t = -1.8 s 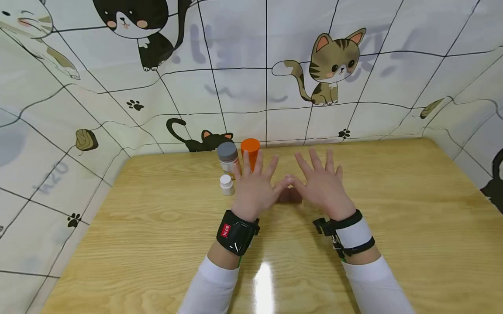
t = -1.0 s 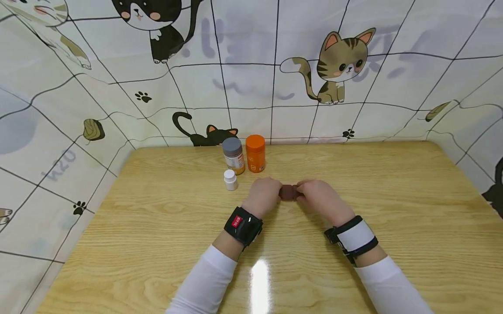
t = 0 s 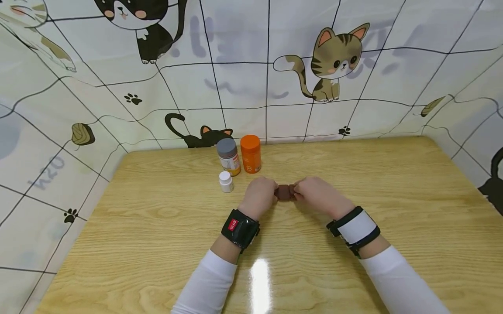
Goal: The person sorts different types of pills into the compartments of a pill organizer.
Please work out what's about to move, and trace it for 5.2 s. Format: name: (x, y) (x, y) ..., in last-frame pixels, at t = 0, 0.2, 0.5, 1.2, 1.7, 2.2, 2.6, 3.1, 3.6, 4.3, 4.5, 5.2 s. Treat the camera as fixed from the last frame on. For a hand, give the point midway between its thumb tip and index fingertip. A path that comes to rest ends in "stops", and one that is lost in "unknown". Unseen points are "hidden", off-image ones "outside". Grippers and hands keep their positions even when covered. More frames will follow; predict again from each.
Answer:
orange pill bottle: (251, 158) (251, 158) (251, 158) (251, 158) (251, 158) (250, 157) (256, 152) (281, 203) (287, 213) stops
orange bottle cap: (250, 142) (250, 142) (250, 142) (250, 142) (250, 142) (249, 143) (258, 136) (286, 185) (290, 199) stops
left hand: (280, 197) (280, 197) (280, 197) (279, 197) (282, 191) (261, 188) (257, 187) (255, 185) (260, 184) (297, 210) stops
right hand: (302, 197) (300, 194) (296, 174) (293, 176) (275, 151) (250, 144) (258, 140) (285, 188) (289, 202) (289, 202) (289, 203) (302, 194)

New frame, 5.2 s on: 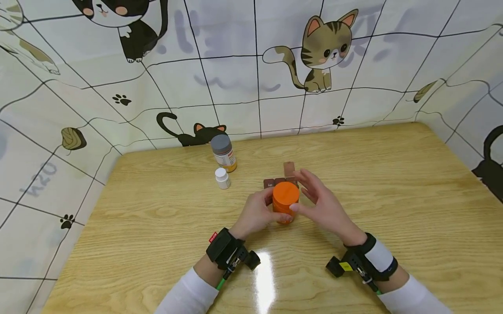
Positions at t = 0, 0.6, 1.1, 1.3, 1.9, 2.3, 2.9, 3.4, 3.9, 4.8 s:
right hand: (297, 188) (287, 194) (286, 196) (288, 191) (286, 195) (283, 195) (290, 188) (283, 195) stops

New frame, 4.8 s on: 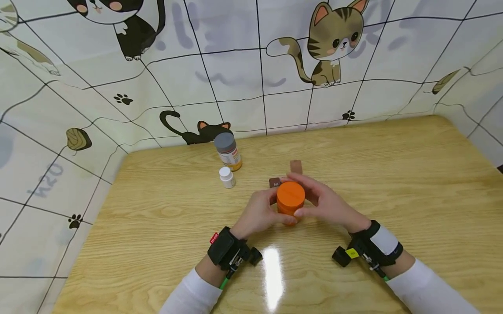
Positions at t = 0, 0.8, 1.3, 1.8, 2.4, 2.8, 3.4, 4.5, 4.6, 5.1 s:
orange pill bottle: (290, 210) (290, 210) (291, 206) (290, 206) (290, 205) (291, 206) (291, 205) (292, 207) (297, 202) (320, 179)
orange bottle cap: (291, 194) (292, 195) (331, 168) (374, 185) stops
brown pill organizer: (281, 181) (281, 181) (281, 181) (281, 181) (281, 181) (281, 181) (281, 181) (291, 184) stops
left hand: (298, 207) (298, 207) (299, 208) (299, 207) (299, 207) (299, 207) (298, 206) (281, 192) stops
right hand: (292, 193) (290, 197) (325, 168) (375, 186) (371, 191) unknown

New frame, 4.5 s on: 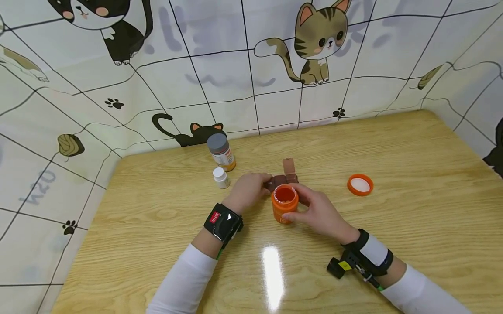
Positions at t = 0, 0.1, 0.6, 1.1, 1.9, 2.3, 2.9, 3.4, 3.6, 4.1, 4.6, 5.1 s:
orange pill bottle: (284, 204) (289, 199) (311, 176) (318, 166) (318, 163) (314, 162) stops

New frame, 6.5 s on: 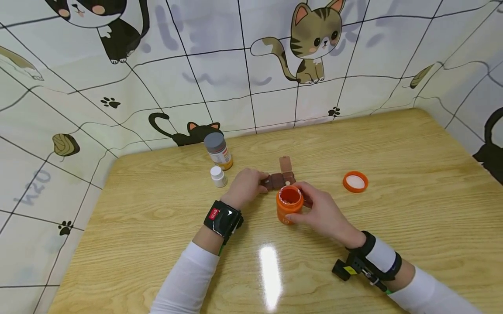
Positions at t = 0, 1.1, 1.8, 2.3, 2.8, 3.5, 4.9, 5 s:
orange bottle cap: (355, 181) (355, 181) (355, 181) (356, 182) (342, 179) (313, 188) (291, 194) (291, 195)
left hand: (272, 187) (295, 199) stops
right hand: (290, 203) (290, 203) (334, 173) (357, 185) (345, 182) (316, 191) (290, 199) (290, 199)

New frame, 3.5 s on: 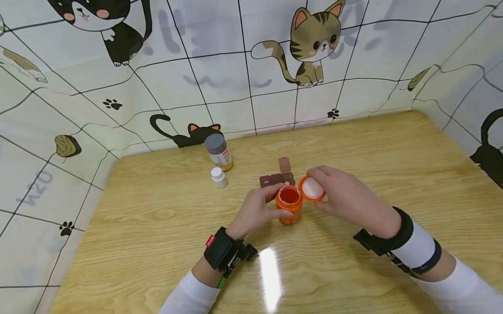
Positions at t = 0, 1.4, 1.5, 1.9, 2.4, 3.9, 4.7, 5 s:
orange bottle cap: (312, 188) (291, 195) stops
right hand: (315, 192) (290, 199) (290, 199) (290, 198) (300, 170) (293, 176) (290, 194) (290, 195)

